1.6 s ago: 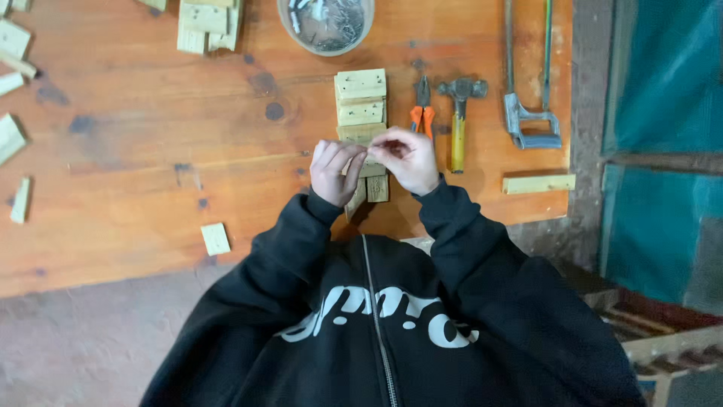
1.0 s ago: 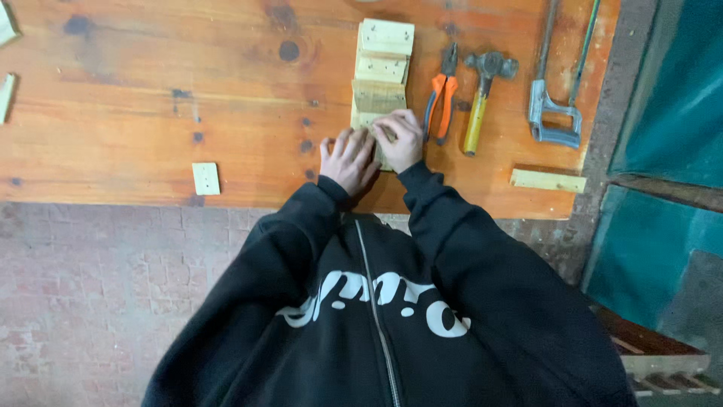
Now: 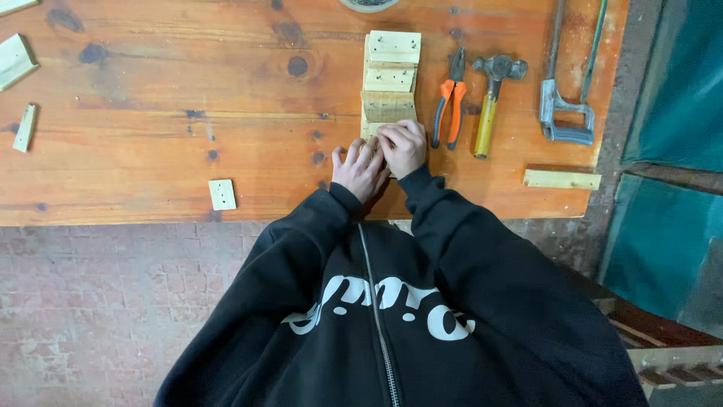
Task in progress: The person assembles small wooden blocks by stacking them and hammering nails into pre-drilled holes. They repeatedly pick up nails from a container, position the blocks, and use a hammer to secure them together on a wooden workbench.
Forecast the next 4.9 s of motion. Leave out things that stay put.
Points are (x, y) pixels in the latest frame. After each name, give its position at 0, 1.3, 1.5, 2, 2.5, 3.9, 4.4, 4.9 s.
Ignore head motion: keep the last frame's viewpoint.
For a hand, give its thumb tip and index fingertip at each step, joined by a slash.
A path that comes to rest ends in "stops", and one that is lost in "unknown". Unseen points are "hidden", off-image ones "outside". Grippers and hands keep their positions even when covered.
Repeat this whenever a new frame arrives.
ball-peen hammer with yellow handle: (491, 97) (491, 97) (491, 97) (489, 99) (482, 86) (401, 145) stops
small steel nail: (377, 132) (432, 149) (454, 146) hidden hidden (376, 135) stops
left hand: (389, 168)/(382, 147) (437, 162)/(445, 146) (464, 167)/(472, 142) (471, 154)/(483, 130) (469, 174)/(484, 130) (373, 137)/(373, 140) (372, 137)/(372, 139) (374, 140)/(365, 132)
right hand: (380, 133)/(378, 132) (441, 158)/(445, 151) (468, 153)/(475, 147) (499, 129)/(512, 120) (496, 115)/(514, 103) (396, 167)/(407, 170) stops

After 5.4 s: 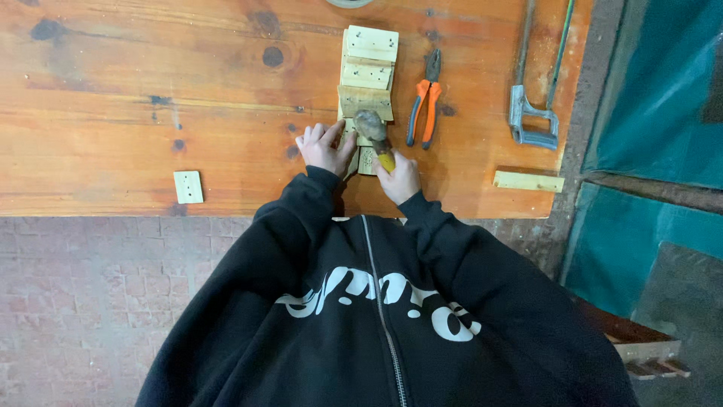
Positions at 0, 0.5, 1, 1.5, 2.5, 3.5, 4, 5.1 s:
ball-peen hammer with yellow handle: (378, 141) (384, 140) (378, 141) (385, 142) (395, 148) (458, 96) (461, 90) (464, 95)
left hand: (354, 134)/(344, 123) (349, 127)/(346, 122) (360, 139)/(347, 122) (362, 139)/(343, 118) (364, 144)/(342, 119) (444, 159)/(450, 138) (439, 141)/(439, 123) (193, 215)/(169, 214)
right hand: (377, 160)/(385, 162) (380, 159)/(389, 161) (375, 160)/(384, 160) (383, 162)/(391, 163) (395, 166)/(405, 168) (453, 116)/(478, 100) (458, 111)/(483, 93) (189, 204)/(171, 189)

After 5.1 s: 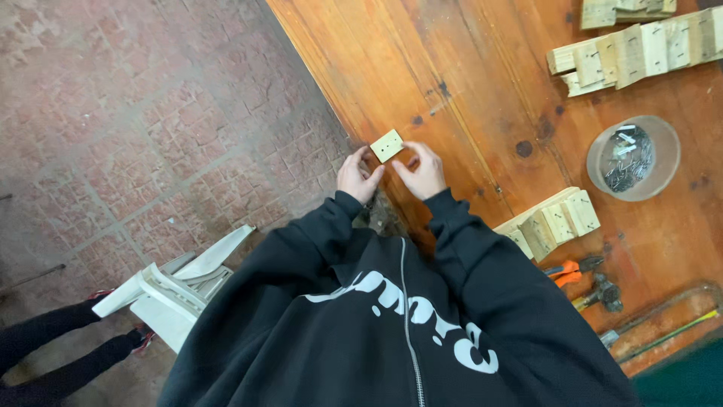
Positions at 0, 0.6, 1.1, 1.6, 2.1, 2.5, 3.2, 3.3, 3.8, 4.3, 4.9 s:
small wooden block with drilled holes: (386, 146) (442, 159) (497, 256) (500, 262) stops
left hand: (382, 168)/(366, 148) (432, 167)/(428, 138) (484, 254)/(498, 238) (492, 266)/(510, 241) (490, 270)/(508, 242) (491, 270)/(510, 238) (526, 235)/(534, 216) (545, 225)/(558, 210) (583, 202)/(619, 178) (583, 189)/(612, 177) (581, 189)/(615, 178)
right hand: (395, 163)/(401, 144) (445, 174)/(464, 154) (494, 269)/(519, 269) (496, 276)/(518, 277) (496, 281)/(519, 281) (500, 280)/(520, 280) (533, 275)/(539, 275) (544, 269)/(550, 269) (630, 207)/(636, 202) (622, 163)/(618, 163) (615, 172)/(619, 161)

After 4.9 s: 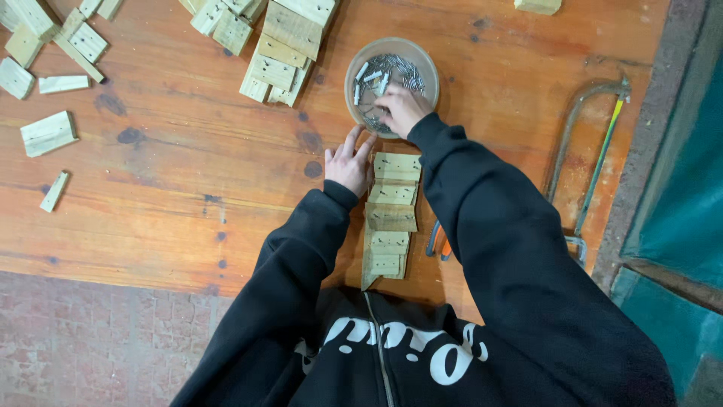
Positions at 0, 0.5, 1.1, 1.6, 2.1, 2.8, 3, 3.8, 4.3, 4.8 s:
ball-peen hammer with yellow handle: (495, 210) (495, 210) (495, 210) (495, 210) (495, 210) (495, 210) (495, 210) (495, 210) (490, 215) (481, 200)
small steel nail: hidden (381, 109) (406, 172) (407, 238) (406, 278) (399, 280) (394, 282) hidden hidden hidden
left hand: (367, 162)/(374, 135) (367, 163)/(373, 135) (394, 184)/(390, 164) (404, 240)/(403, 239) (387, 297)/(387, 290) (387, 296)/(393, 290) (388, 293)/(388, 291) (391, 296)/(390, 292) (456, 292)/(460, 281) (486, 281)/(492, 267)
right hand: (382, 117)/(376, 105) (385, 115)/(383, 112) (402, 178)/(409, 165) (408, 239)/(409, 236) (408, 279)/(409, 275) (398, 278)/(397, 280) (396, 279)/(395, 284) (398, 282)/(408, 274) (485, 264)/(501, 259) (482, 238)/(499, 228)

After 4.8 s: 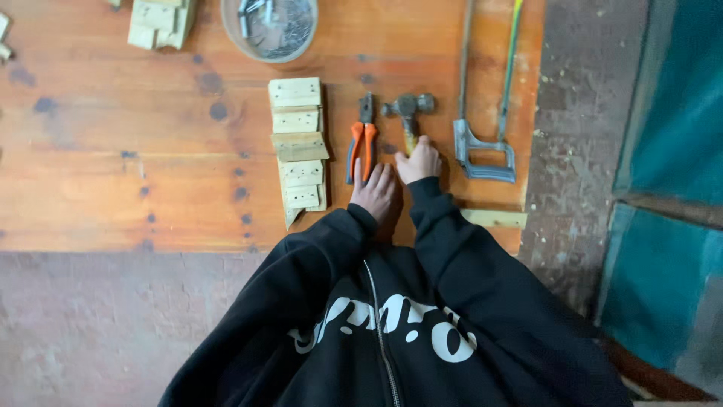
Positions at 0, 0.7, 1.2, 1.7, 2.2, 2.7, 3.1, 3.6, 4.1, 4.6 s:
ball-peen hammer with yellow handle: (409, 124) (363, 201) (348, 200) (351, 203) stops
left hand: (392, 187)/(396, 172) (294, 215)/(287, 211) (297, 201)/(295, 205) stops
right hand: (401, 154)/(418, 143) (341, 224)/(351, 229) (328, 229)/(337, 229) (329, 231)/(339, 232) (336, 232)/(344, 235) (332, 231)/(341, 232) (333, 230)/(340, 232) (330, 233)/(338, 238) (331, 231)/(339, 230) (332, 230)/(340, 230)

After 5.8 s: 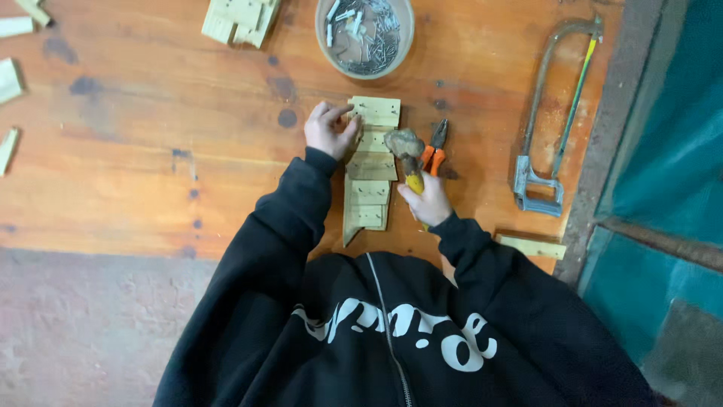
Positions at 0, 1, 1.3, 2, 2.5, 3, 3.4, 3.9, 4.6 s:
ball-peen hammer with yellow handle: (411, 168) (383, 125) (389, 133) (423, 201) (422, 214) (422, 220) (421, 220) (417, 225) (411, 233)
small steel nail: (355, 113) (361, 106) (362, 107) hidden hidden hidden hidden (379, 222) (384, 222)
left hand: (359, 117)/(351, 109) (360, 108)/(359, 107) (361, 109)/(359, 108) (377, 228)/(369, 212) (380, 229)/(365, 208) (381, 225)/(379, 225) stops
right hand: (402, 187)/(408, 193) (375, 144)/(380, 149) (379, 155)/(382, 159) (409, 216)/(415, 223) (412, 231)/(418, 235) (415, 236)/(421, 243) (415, 238)/(420, 243) (410, 241)/(416, 250) (411, 251)/(418, 252)

